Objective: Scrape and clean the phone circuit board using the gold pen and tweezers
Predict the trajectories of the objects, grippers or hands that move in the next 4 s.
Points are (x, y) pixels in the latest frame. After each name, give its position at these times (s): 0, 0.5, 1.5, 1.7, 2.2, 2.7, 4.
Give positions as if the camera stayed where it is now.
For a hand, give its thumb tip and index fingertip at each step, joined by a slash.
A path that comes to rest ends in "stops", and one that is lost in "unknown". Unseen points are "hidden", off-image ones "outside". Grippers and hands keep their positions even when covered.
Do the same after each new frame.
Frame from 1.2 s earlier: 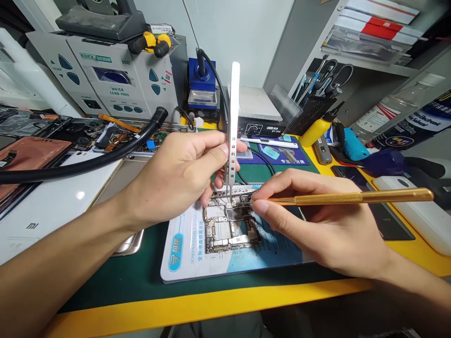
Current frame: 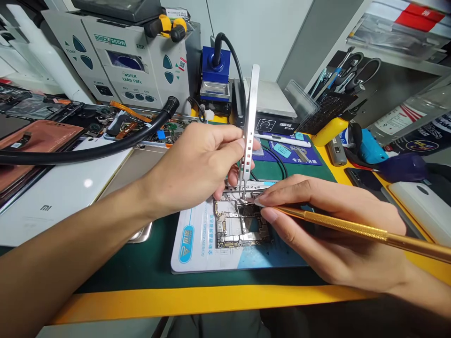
silver metal tweezers: (250, 132) (250, 133) (247, 135) (247, 135) (248, 139) stops
gold pen-shaped scraper knife: (352, 228) (343, 225) (343, 231) (344, 229) (350, 213) (360, 200) (360, 229)
left hand: (252, 143)/(260, 155) (247, 143)/(257, 160) (248, 145)/(253, 165) (246, 144)/(247, 166) (245, 150)/(248, 166) (254, 147)/(251, 161) (252, 141)/(248, 159)
right hand: (268, 218)/(265, 216) (265, 216)/(263, 215) (269, 222)/(266, 221) (270, 218)/(265, 216) (273, 208)/(274, 209) (272, 196)/(276, 203) (271, 215)/(270, 217)

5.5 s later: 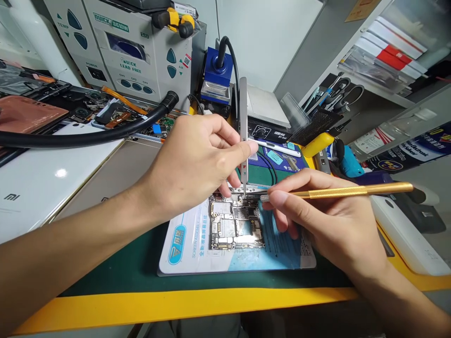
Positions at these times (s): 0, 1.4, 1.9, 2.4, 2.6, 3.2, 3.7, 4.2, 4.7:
silver metal tweezers: (244, 139) (244, 136) (244, 137) (244, 137) (244, 138) (246, 137) (253, 133) stops
gold pen-shaped scraper knife: (331, 192) (350, 188) (335, 201) (332, 203) (331, 201) (331, 200) (334, 195) (329, 193) (328, 191)
left hand: (264, 147)/(245, 155) (253, 149)/(244, 154) (255, 149)/(243, 151) (257, 150)/(243, 152) (255, 151)/(243, 151) (257, 149)/(246, 154) (258, 149)/(249, 156) (257, 151)/(248, 159) (272, 152)/(252, 159)
right hand: (267, 195)/(273, 202) (284, 184)/(292, 197) (261, 195)/(271, 204) (259, 199)/(268, 208) (258, 197)/(266, 205) (255, 198)/(264, 205) (265, 191)/(269, 202) (264, 189)/(268, 202) (265, 191)/(268, 205)

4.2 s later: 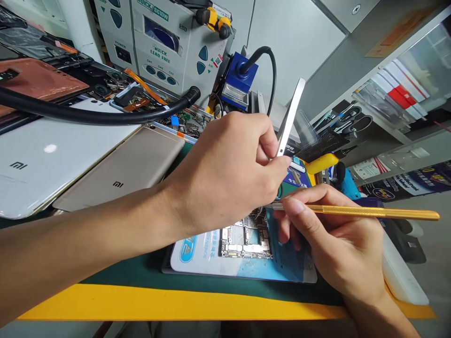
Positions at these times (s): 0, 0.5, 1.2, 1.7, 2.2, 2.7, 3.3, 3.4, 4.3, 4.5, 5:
gold pen-shaped scraper knife: (352, 211) (350, 209) (349, 209) (348, 208) (346, 210) (349, 208) (345, 201) (345, 203) (355, 216) stops
left hand: (283, 160)/(274, 166) (300, 163)/(278, 167) (294, 160)/(278, 166) (298, 165)/(278, 167) (299, 160)/(278, 167) (295, 162)/(282, 166) (294, 161)/(280, 167) (295, 162)/(281, 167) (293, 165)/(282, 169) (296, 163)/(281, 168) (295, 161)/(282, 166)
right hand: (283, 198)/(284, 212) (283, 200)/(283, 214) (278, 201)/(280, 215) (279, 202)/(280, 216) (277, 205)/(280, 218) (277, 200)/(276, 220) (275, 198)/(279, 218) (275, 198)/(277, 219) (281, 208)/(282, 209) stops

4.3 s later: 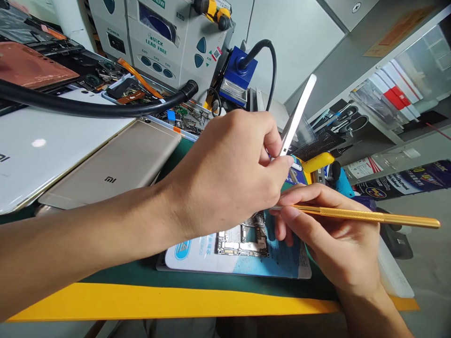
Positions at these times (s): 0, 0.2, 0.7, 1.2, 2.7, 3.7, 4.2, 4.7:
silver metal tweezers: (288, 142) (287, 142) (287, 142) (287, 142) (283, 143) (281, 149) (284, 149) (287, 149)
gold pen-shaped scraper knife: (351, 215) (350, 215) (351, 215) (351, 215) (351, 195) (353, 195) (353, 195) (347, 196)
left hand: (292, 163)/(281, 167) (294, 162)/(280, 166) (294, 159)/(280, 164) (291, 161)/(279, 165) (286, 151)/(279, 158) (279, 155)/(282, 161) (279, 155)/(288, 158) (279, 156)/(289, 161)
right hand: (278, 206)/(279, 207) (278, 206)/(278, 207) (279, 207)/(278, 210) (276, 207)/(276, 213) (305, 201)/(301, 221) (297, 188)/(288, 215) (280, 198)/(289, 212) (273, 201)/(285, 213)

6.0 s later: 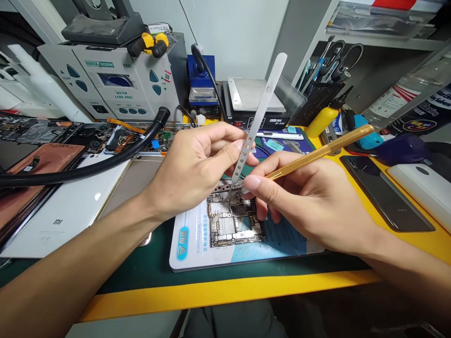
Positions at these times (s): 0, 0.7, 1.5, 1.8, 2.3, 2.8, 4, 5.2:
silver metal tweezers: (254, 131) (248, 133) (249, 135) (248, 136) (242, 139) (240, 139) (231, 136) (219, 133)
gold pen-shaped scraper knife: (303, 162) (310, 158) (316, 163) (318, 162) (312, 166) (320, 175) (346, 197) (339, 198)
left hand: (254, 147)/(259, 149) (246, 143)/(248, 153) (244, 144)/(247, 155) (242, 145)/(248, 151) (236, 147)/(242, 155) (234, 146)/(241, 154) (228, 148)/(230, 139) (225, 143)/(213, 142)
right hand: (234, 190)/(253, 193) (238, 185)/(266, 195) (233, 193)/(262, 204) (243, 184)/(260, 201) (243, 182)/(257, 206) (245, 184)/(256, 202) (247, 195)/(263, 209) (246, 197)/(250, 204)

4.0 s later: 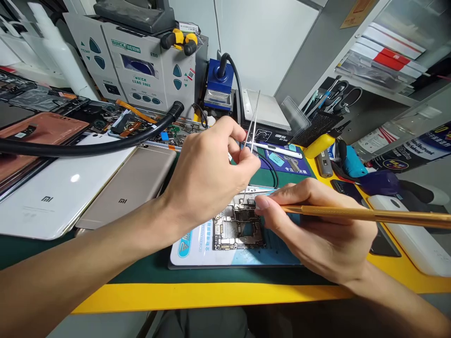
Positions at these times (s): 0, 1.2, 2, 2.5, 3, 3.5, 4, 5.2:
silver metal tweezers: (249, 143) (241, 138) (235, 135) (231, 137) (230, 136) (240, 132) (249, 112) hidden
gold pen-shaped scraper knife: (352, 214) (348, 214) (349, 230) (348, 233) (342, 233) (442, 192) (340, 174) (403, 170)
left hand: (244, 154)/(247, 145) (243, 148)/(235, 146) (242, 147)/(228, 144) (241, 146)/(227, 144) (242, 148)/(229, 145) (252, 136)/(231, 134) (262, 124)/(236, 125) unknown
right hand: (257, 201)/(273, 216) (259, 202)/(264, 209) (259, 205)/(268, 213) (263, 210)/(267, 220) (261, 211)/(265, 221) (375, 149)/(329, 201) (266, 210)/(272, 216) (343, 227)/(337, 218)

